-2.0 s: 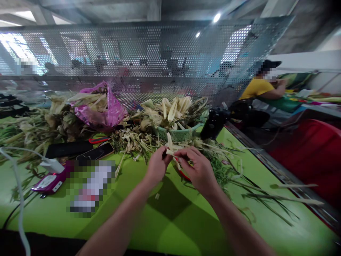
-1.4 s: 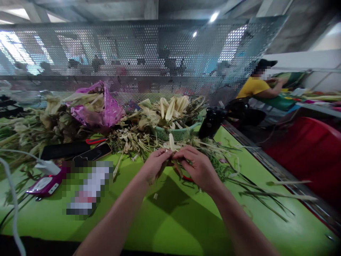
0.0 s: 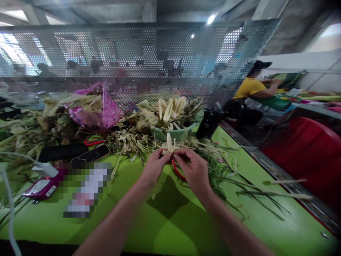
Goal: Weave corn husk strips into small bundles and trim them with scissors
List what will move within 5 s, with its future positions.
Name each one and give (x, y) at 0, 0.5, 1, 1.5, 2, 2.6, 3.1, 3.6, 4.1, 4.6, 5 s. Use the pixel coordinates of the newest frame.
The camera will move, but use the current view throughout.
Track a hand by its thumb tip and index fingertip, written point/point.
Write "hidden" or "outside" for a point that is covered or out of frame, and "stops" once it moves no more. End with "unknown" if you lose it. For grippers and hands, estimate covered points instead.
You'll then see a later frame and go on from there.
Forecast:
small woven bundle of pale corn husk strips: (170, 149) (167, 148) (170, 154) (170, 150) (173, 152) (168, 154) (170, 155) (170, 157) (170, 160) (170, 166) (168, 165)
left hand: (174, 153)/(174, 153) (168, 150)/(169, 154) (175, 159)/(175, 163) (174, 155)/(175, 159) (174, 158)/(177, 158) (171, 157)/(170, 157) (171, 161)/(171, 162) (173, 163)/(171, 165) (171, 167)/(172, 167) (169, 173)/(172, 173) (169, 172)/(169, 172)
right hand: (176, 155)/(174, 155) (176, 153)/(174, 153) (177, 156)/(174, 156) (177, 153)/(177, 154) (181, 150)/(180, 149) (178, 154)/(175, 153) (173, 157)/(174, 152) (174, 158)/(174, 158) (174, 159)/(175, 161) (174, 165)/(175, 169) (172, 163)/(172, 162)

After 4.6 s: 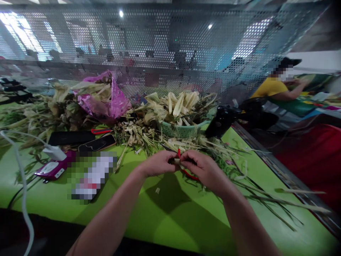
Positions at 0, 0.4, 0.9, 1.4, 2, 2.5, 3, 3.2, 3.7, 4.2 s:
small woven bundle of pale corn husk strips: (177, 162) (176, 160) (173, 155) (173, 156) (173, 159) (173, 158) (173, 161) (173, 159) stops
left hand: (176, 169)/(180, 169) (176, 167)/(177, 168) (175, 164)/(175, 163) (174, 165)/(175, 165) (177, 169)/(178, 167) (174, 168)/(176, 167) (175, 172)/(179, 169) (174, 170)/(177, 168) (175, 170)/(175, 168) (177, 169)/(177, 166)
right hand: (182, 162)/(182, 165) (181, 159)/(180, 158) (180, 158)/(177, 155) (179, 158)/(178, 155) (181, 160)/(178, 161) (179, 161)/(178, 158) (180, 161)/(177, 162) (180, 161)/(177, 161) (179, 161)/(180, 162) (180, 158)/(180, 161)

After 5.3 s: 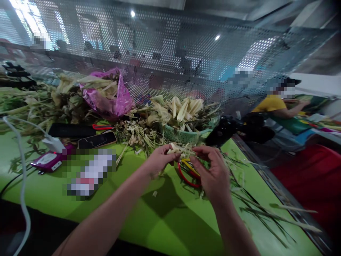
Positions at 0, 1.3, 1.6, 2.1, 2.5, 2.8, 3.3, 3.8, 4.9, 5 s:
small woven bundle of pale corn husk strips: (178, 150) (181, 152) (187, 156) (185, 163) (178, 148) (182, 150) (180, 152) (179, 149) (185, 157) (187, 157)
left hand: (185, 155)/(181, 154) (186, 154)/(186, 155) (192, 165)/(193, 164) (192, 172)/(191, 176) (177, 145)/(180, 147) (181, 150)/(182, 149) (184, 154)/(183, 153) (179, 147)/(181, 146) (190, 160)/(192, 162) (192, 163)/(195, 163)
right hand: (193, 156)/(195, 151) (187, 157)/(185, 156) (192, 154)/(195, 160) (188, 158)/(189, 160) (187, 157)/(187, 158) (178, 160)/(180, 163) (178, 162)/(178, 168) (189, 156)/(189, 156) (189, 155)/(191, 158) (192, 155)/(194, 158)

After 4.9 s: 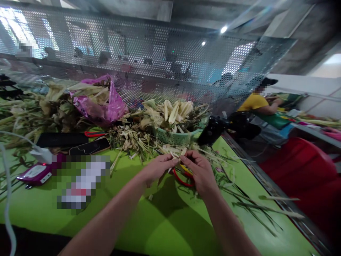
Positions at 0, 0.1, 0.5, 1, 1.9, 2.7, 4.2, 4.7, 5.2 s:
small woven bundle of pale corn husk strips: (177, 158) (179, 158) (177, 159) (178, 164) (180, 161) (176, 158) (176, 157) (183, 164) (173, 153)
left hand: (181, 160)/(184, 162) (183, 163)/(187, 163) (183, 166)/(185, 170) (185, 171)/(184, 177) (183, 161)/(186, 163) (179, 157)/(178, 163) (177, 153)/(179, 155) (186, 166)/(186, 173) (172, 149)/(177, 154)
right hand: (181, 156)/(183, 159) (183, 155)/(185, 158) (182, 156)/(180, 150) (181, 157)/(181, 159) (184, 155)/(185, 159) (181, 157)/(182, 160) (184, 156)/(182, 149) (185, 156)/(188, 159) (175, 159)/(177, 162)

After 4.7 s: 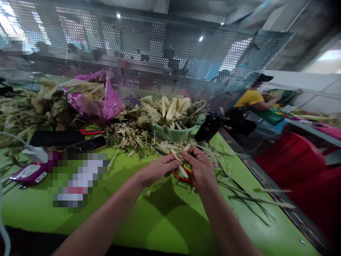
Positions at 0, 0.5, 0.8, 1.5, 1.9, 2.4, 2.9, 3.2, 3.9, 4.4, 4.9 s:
small woven bundle of pale corn husk strips: (180, 160) (170, 150) (169, 150) (168, 150) (174, 152) (176, 149) (176, 154) (177, 153) (178, 151) (181, 151) (189, 157)
left hand: (184, 162)/(183, 169) (170, 145)/(174, 150) (171, 148)/(169, 154) (168, 145)/(171, 147) (176, 152)/(173, 157) (174, 150)/(170, 157) (175, 153)/(173, 159) (177, 153)/(175, 159) (178, 153)/(178, 152) (169, 145)/(174, 151) (183, 166)/(183, 162)
right hand: (182, 152)/(185, 155) (173, 155)/(175, 159) (174, 156)/(176, 161) (171, 159)/(174, 154) (182, 152)/(183, 153) (182, 151)/(185, 150) (182, 153)/(183, 154) (181, 154)/(183, 156) (181, 152)/(183, 154) (188, 149)/(190, 152) (192, 149)/(194, 149)

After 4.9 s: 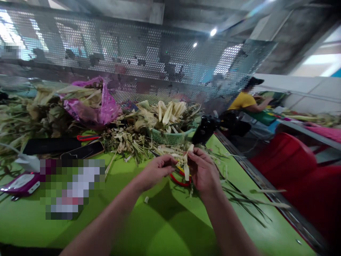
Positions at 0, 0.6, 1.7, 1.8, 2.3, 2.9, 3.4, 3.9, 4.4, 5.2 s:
small woven bundle of pale corn husk strips: (185, 161) (177, 163) (174, 154) (175, 155) (172, 159) (170, 156) (171, 157) (170, 159) (170, 157) (171, 157)
left hand: (180, 170)/(179, 167) (178, 166)/(179, 165) (176, 159)/(174, 158) (177, 160)/(176, 160) (174, 158)/(171, 160) (172, 159)/(168, 158) (169, 160)/(171, 160) (164, 161)/(168, 161) (166, 159)/(170, 158) (170, 159)/(173, 157)
right hand: (188, 153)/(190, 153) (179, 157)/(183, 159) (178, 155)/(176, 152) (177, 156)/(177, 154) (176, 157)/(176, 155) (180, 153)/(174, 154) (174, 157)/(174, 157) (168, 161)/(171, 156) (171, 158)/(173, 156) (175, 157)/(176, 156)

